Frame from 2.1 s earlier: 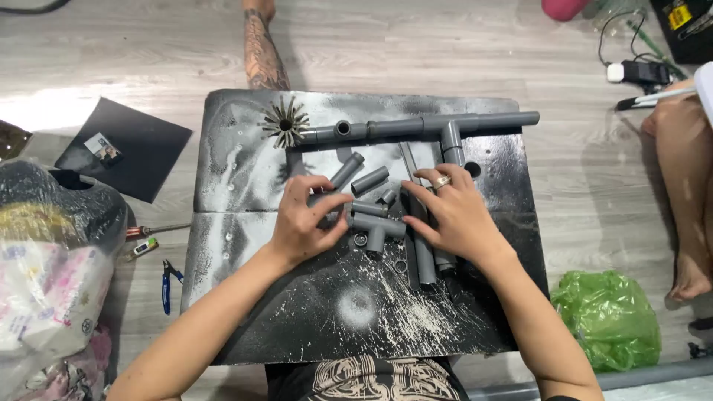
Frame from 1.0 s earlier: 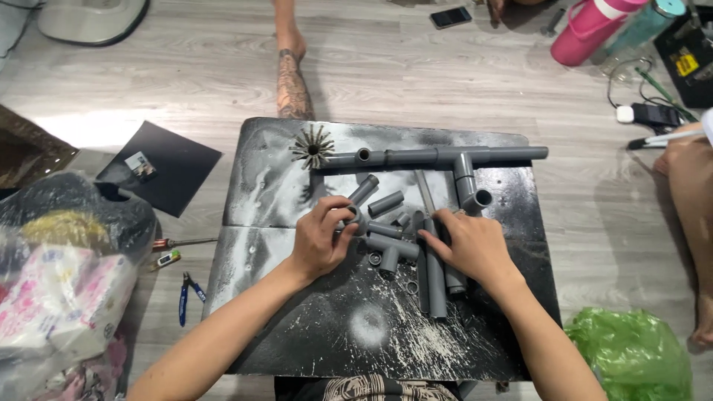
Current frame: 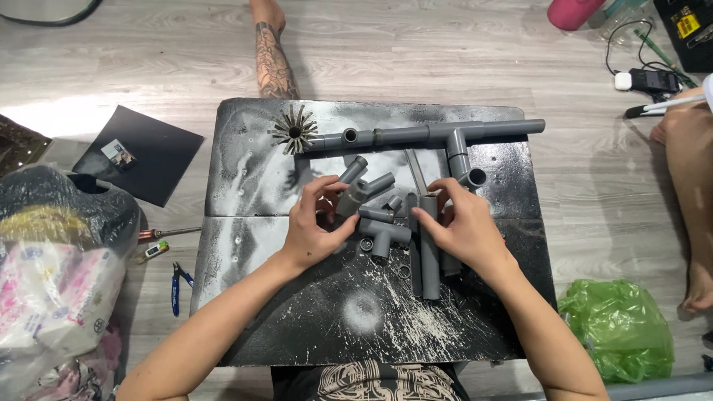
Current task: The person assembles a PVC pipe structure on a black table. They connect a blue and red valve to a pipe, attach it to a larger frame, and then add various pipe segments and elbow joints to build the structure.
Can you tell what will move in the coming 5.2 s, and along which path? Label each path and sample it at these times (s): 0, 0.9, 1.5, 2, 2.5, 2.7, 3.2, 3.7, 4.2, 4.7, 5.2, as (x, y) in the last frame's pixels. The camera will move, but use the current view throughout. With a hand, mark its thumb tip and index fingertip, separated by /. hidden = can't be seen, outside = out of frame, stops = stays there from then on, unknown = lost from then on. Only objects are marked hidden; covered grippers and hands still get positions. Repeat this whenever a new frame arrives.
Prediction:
blue tap valve with red handle: (477, 253) (470, 233) (421, 235) (406, 240) (398, 244) (397, 245) (401, 253) (399, 248) stops
grey PVC threaded adapter: (352, 197) (338, 196) (344, 234) (359, 248) (350, 244) (348, 245) (345, 253) (344, 247) stops
long plain grey PVC pipe: (429, 248) (419, 260) stops
left hand: (357, 212)/(337, 176) (329, 209)/(346, 176) (363, 229)/(367, 216) (391, 254)/(387, 231) (381, 250)/(382, 228) (383, 249)/(381, 228) (376, 254)/(377, 236) (378, 252)/(377, 230) (378, 246)/(379, 228) (376, 239)/(377, 219) (379, 241)/(379, 228)
right hand: (417, 212)/(432, 192) (466, 245)/(482, 231) (411, 238)/(406, 221) (393, 239)/(394, 231) (407, 242)/(395, 247) (403, 249)/(392, 250) (394, 264)/(390, 242) (395, 253)/(387, 237) (394, 259)/(391, 234) (393, 254)/(392, 229) (394, 252)/(389, 241)

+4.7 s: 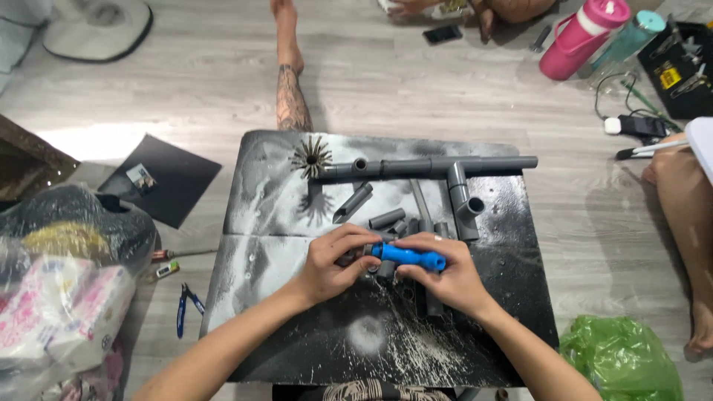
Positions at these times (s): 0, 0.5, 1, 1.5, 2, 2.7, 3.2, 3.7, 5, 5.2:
blue tap valve with red handle: (408, 257) (405, 261) (407, 263) (410, 254) (409, 260) (431, 236) (403, 263) (401, 265) (393, 255) (396, 247)
grey PVC threaded adapter: (353, 255) (354, 260) (358, 264) (359, 251) (357, 261) (354, 249) (355, 269) (353, 268) (346, 252) (349, 256)
left hand: (381, 255)/(382, 236) (383, 257)/(383, 245) (385, 267)/(383, 248) (387, 254)/(387, 237) (385, 258)/(386, 245) (359, 250)/(356, 238) (370, 281)/(360, 249) (371, 279)/(361, 249) (377, 265)/(374, 241) (376, 272)/(375, 242)
right hand: (396, 271)/(395, 247) (398, 269)/(393, 257) (395, 279)/(394, 253) (404, 260)/(400, 243) (399, 272)/(398, 252) (417, 244)/(431, 220) (396, 271)/(397, 257) (397, 268)/(394, 261) (415, 254)/(402, 241) (413, 264)/(424, 206)

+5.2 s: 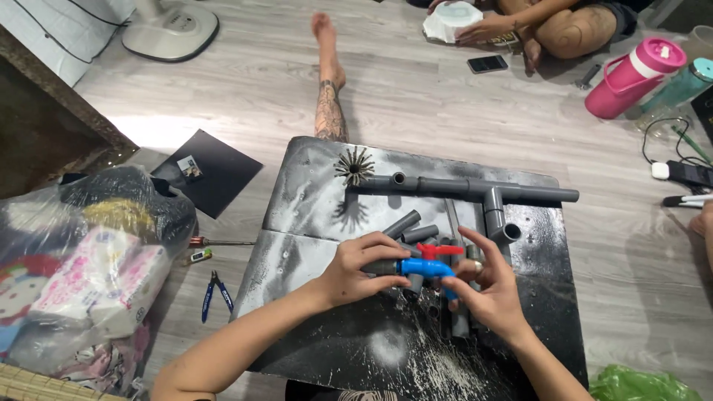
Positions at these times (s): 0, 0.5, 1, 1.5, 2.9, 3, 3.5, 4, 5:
blue tap valve with red handle: (428, 265) (427, 278) (428, 276) (429, 275) (433, 278) (433, 284) (428, 275) (425, 285) (439, 282)
grey PVC threaded adapter: (382, 267) (380, 272) (380, 267) (381, 263) (387, 277) (395, 284) (385, 273) (392, 291) (403, 279)
left hand: (407, 287)/(409, 257) (405, 290)/(407, 265) (404, 289)/(405, 264) (403, 286)/(396, 264) (410, 289)/(402, 267) (408, 294)/(406, 280) (405, 288)/(416, 264) (393, 303)/(393, 293) (407, 287)/(407, 252)
right hand: (444, 284)/(460, 227) (444, 281)/(450, 244) (443, 287)/(445, 265) (444, 284)/(444, 257) (445, 276)/(447, 240) (451, 269)/(442, 239) (446, 283)/(439, 264) (437, 293)/(431, 272) (442, 287)/(427, 280)

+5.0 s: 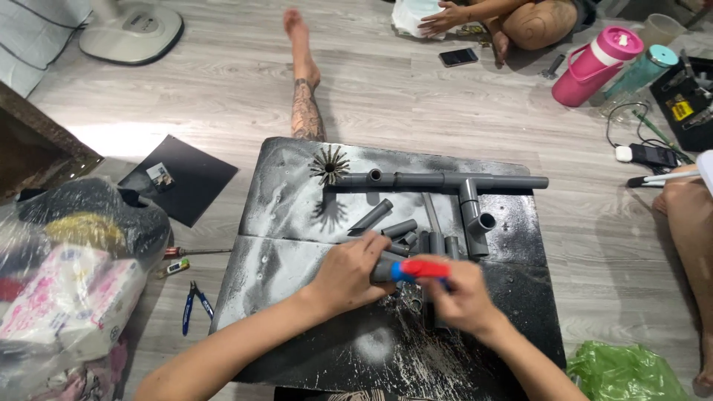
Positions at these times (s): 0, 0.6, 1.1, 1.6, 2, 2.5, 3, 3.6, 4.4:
blue tap valve with red handle: (417, 271) (621, 167) (592, 183) (581, 176) (575, 174) (581, 178) (581, 179) (578, 181) (568, 182)
grey PVC threaded adapter: (382, 271) (585, 159) (558, 179) (549, 176) (545, 175) (546, 178) (549, 180) (545, 180) (539, 183)
left hand: (388, 278)/(384, 244) (422, 182)/(435, 169) (438, 183)/(459, 161) (441, 175)/(459, 165) (438, 173)/(459, 160) (441, 182)/(461, 161) (441, 176)/(457, 158) (444, 174)/(454, 159) (431, 183)/(450, 164)
right hand: (420, 276)/(405, 270) (648, 159)/(628, 170) (618, 176)/(601, 191) (602, 166)/(588, 176) (598, 162)/(580, 169) (564, 162)/(562, 171) (565, 168)/(562, 170) (561, 167)/(556, 171) (590, 178)/(584, 182)

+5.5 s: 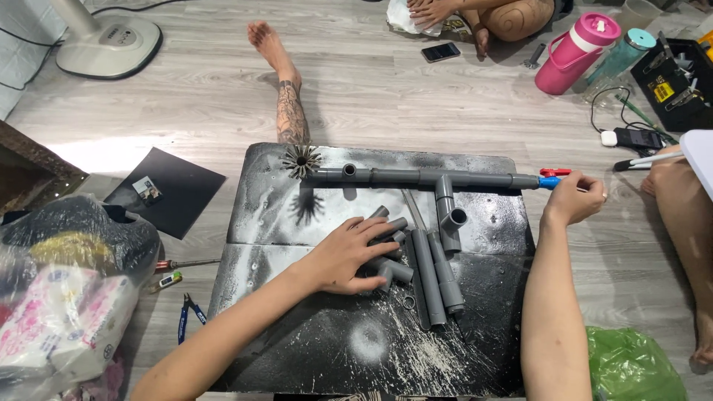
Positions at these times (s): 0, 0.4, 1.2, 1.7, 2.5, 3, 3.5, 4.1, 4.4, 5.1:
grey PVC tee fitting: (389, 270) (390, 269) (387, 266) (387, 267) (386, 267) (385, 272) (380, 268) (373, 271) (375, 272) (379, 268)
left hand: (384, 276)/(397, 244) (385, 276)/(392, 246) (381, 273)/(386, 242) (382, 273)/(387, 243) (380, 272)/(385, 243) (380, 305)/(391, 249) (377, 290)/(383, 254) (377, 292)/(386, 257) (373, 291)/(395, 257) (382, 291)/(399, 248)
right hand: (580, 173)/(574, 180) (576, 172)/(572, 178) (578, 174)/(571, 180) (574, 168)/(571, 173) (615, 134)/(616, 138) (402, 280)/(408, 265) (394, 272)/(400, 255) (417, 245)/(420, 232) (420, 252)/(425, 231) (414, 250)/(424, 237)

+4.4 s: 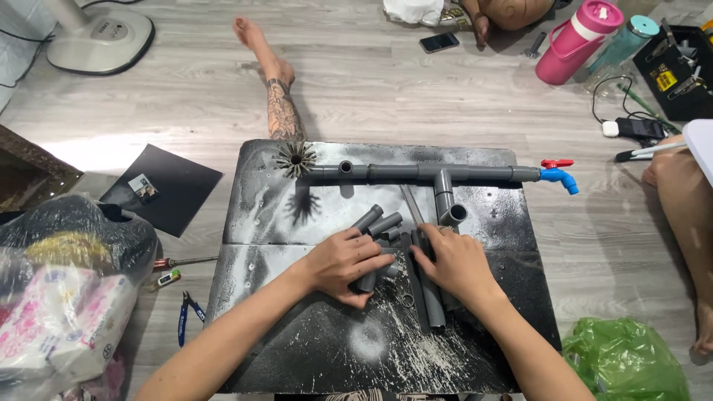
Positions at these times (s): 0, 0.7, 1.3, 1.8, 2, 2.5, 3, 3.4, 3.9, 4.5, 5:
long plain grey PVC pipe: (429, 280) (426, 288) (425, 285) (424, 281) (424, 281) (424, 281) (424, 281) (424, 281) (434, 290) (434, 287) (458, 305)
grey PVC pipe with socket end: (449, 296) (449, 296) (449, 296) (441, 266) (442, 258) (438, 264) (463, 225) (478, 197) (409, 259) stops
grey PVC tee fitting: (373, 271) (377, 267) (370, 264) (349, 210) (349, 209) (347, 211) (346, 212) (346, 211) (340, 213) stops
left hand: (371, 290)/(393, 256) (381, 290)/(397, 247) (382, 279)/(394, 242) (362, 220)/(351, 194) (361, 220)/(349, 194) (359, 221)/(346, 196) (359, 221)/(346, 196) (358, 220)/(344, 188) (386, 289)/(409, 261) (388, 295)/(401, 261) (385, 295)/(403, 263)
right hand: (419, 250)/(424, 229) (413, 248)/(422, 235) (414, 247)/(420, 233) (433, 229)/(428, 223) (447, 233)/(442, 227) (434, 271)/(438, 236) (459, 243)/(460, 199) (472, 214)/(485, 176) (411, 256)/(414, 247) (424, 254)/(429, 232) (443, 265)/(444, 250)

